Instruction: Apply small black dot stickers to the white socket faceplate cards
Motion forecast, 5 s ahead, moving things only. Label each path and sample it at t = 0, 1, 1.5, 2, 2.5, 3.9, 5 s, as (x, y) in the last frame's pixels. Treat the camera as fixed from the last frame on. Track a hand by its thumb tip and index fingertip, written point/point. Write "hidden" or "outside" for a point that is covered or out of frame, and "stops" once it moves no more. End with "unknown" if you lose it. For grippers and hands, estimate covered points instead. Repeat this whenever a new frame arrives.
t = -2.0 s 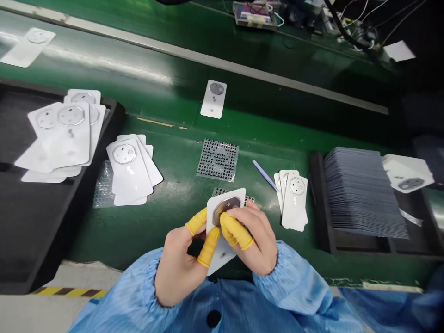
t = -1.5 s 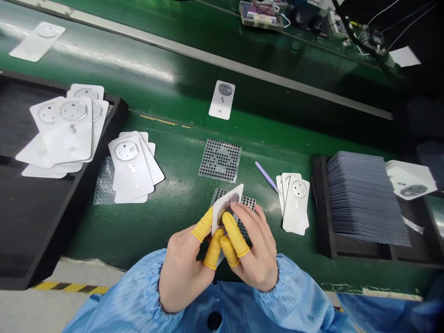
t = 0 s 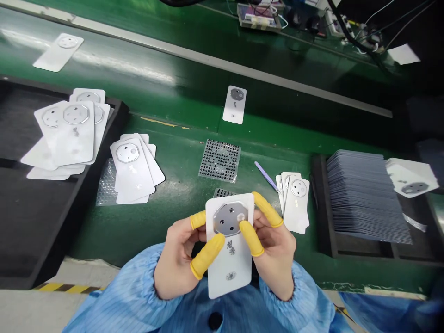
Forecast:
white faceplate card: (230, 245) (216, 235) (216, 233) (235, 274) (238, 268) (308, 204) (305, 205)
white faceplate card: (234, 105) (234, 105) (234, 105) (234, 105) (234, 105) (270, 106) (239, 214)
clear sheet of black dot stickers: (225, 193) (225, 193) (225, 193) (225, 193) (225, 193) (225, 193) (244, 219)
left hand: (226, 240)/(232, 220) (215, 216)/(221, 208) (218, 214)/(219, 208) (218, 222)/(217, 227) unknown
right hand: (240, 225)/(243, 213) (228, 228)/(231, 217) (228, 224)/(233, 207) (247, 226)/(243, 191) (244, 226)/(245, 184) (298, 214)/(307, 198) (240, 226)/(231, 221)

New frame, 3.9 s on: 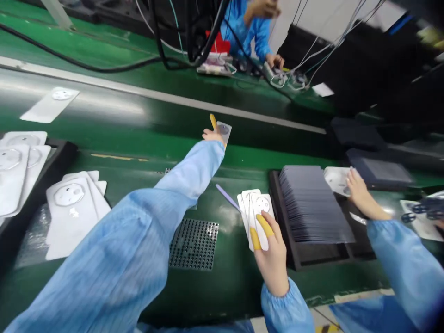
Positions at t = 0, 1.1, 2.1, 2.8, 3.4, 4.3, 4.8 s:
white faceplate card: (222, 136) (180, 248) (171, 261) (170, 253) (174, 254) (172, 265) (158, 276)
clear sheet of black dot stickers: (194, 244) (192, 252) (201, 232) stops
left hand: (230, 138)/(225, 132) (184, 263)/(186, 254) (175, 271)/(170, 239) (182, 284)/(170, 244) (180, 286)/(174, 245) (174, 274)/(173, 241) (169, 269)/(173, 259)
right hand: (255, 234)/(258, 217) (191, 261)/(179, 257) (192, 252)/(187, 249) (181, 279)/(172, 254) (184, 279)/(176, 254) (192, 250)/(196, 229) (186, 268)/(186, 252)

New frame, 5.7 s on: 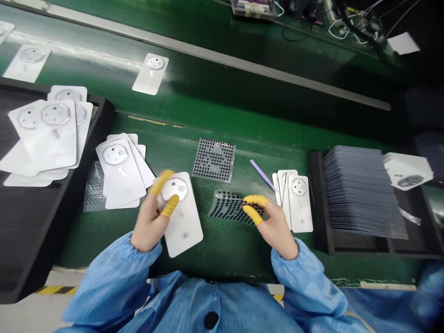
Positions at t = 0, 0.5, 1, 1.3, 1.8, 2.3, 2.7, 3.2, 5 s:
white faceplate card: (180, 214) (214, 246) (204, 236) (177, 216) (222, 231) (221, 223) (217, 224) (225, 237) (292, 200)
clear sheet of black dot stickers: (234, 207) (223, 218) (222, 211) (218, 201) stops
left hand: (184, 196)/(176, 176) (222, 222)/(223, 220) (211, 219)/(211, 224) (179, 201)/(182, 191) (218, 229)/(223, 224) (214, 228)/(218, 222) (205, 232)/(218, 234) (226, 232)/(232, 224) (230, 118)/(218, 110)
right hand: (243, 207)/(242, 200) (228, 217)/(217, 215) (221, 209)/(213, 205) (228, 206)/(219, 202) (231, 218)/(218, 212) (227, 239)/(215, 217) (216, 245)/(214, 209) (235, 218)/(238, 199) (302, 187)/(304, 178)

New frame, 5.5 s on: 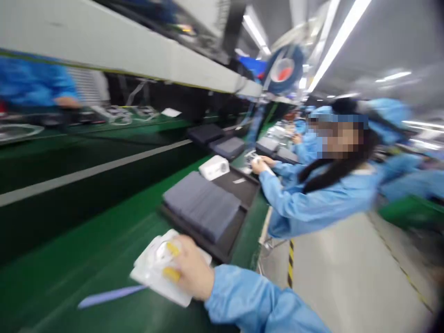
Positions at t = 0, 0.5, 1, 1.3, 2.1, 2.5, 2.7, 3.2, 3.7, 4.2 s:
white faceplate card: (173, 265) (187, 255) stops
clear sheet of black dot stickers: outside outside (148, 330) outside outside outside outside stops

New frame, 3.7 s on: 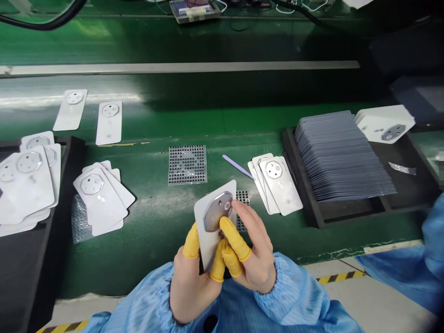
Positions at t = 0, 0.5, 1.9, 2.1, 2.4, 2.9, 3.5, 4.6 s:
white faceplate card: (215, 225) (218, 232) (152, 225) (166, 220) (205, 246) (203, 242) (145, 233) (203, 225)
clear sheet of black dot stickers: (241, 205) (241, 205) (241, 205) (222, 206) (220, 219) (213, 213) (212, 196) (212, 196)
right hand: (228, 252)/(222, 222) (230, 242)/(225, 211) (238, 211)/(238, 198) (242, 210)/(239, 202) (237, 207)/(234, 197) (219, 218)/(210, 211) (220, 208)/(213, 206) (203, 248)/(196, 217)

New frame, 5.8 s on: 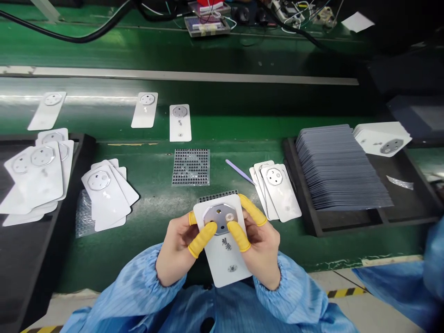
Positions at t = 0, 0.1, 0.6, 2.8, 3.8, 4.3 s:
white faceplate card: (224, 240) (223, 240) (225, 236) (282, 194) stops
white faceplate card: (180, 123) (180, 123) (180, 123) hidden (212, 233) (218, 237)
clear sheet of black dot stickers: (218, 196) (218, 196) (218, 196) (234, 215) (225, 213) (241, 203)
right hand: (228, 225)/(232, 210) (228, 228)/(233, 210) (225, 227)/(230, 205) (250, 211)/(260, 185) (230, 216)/(225, 214) (232, 234)/(233, 223)

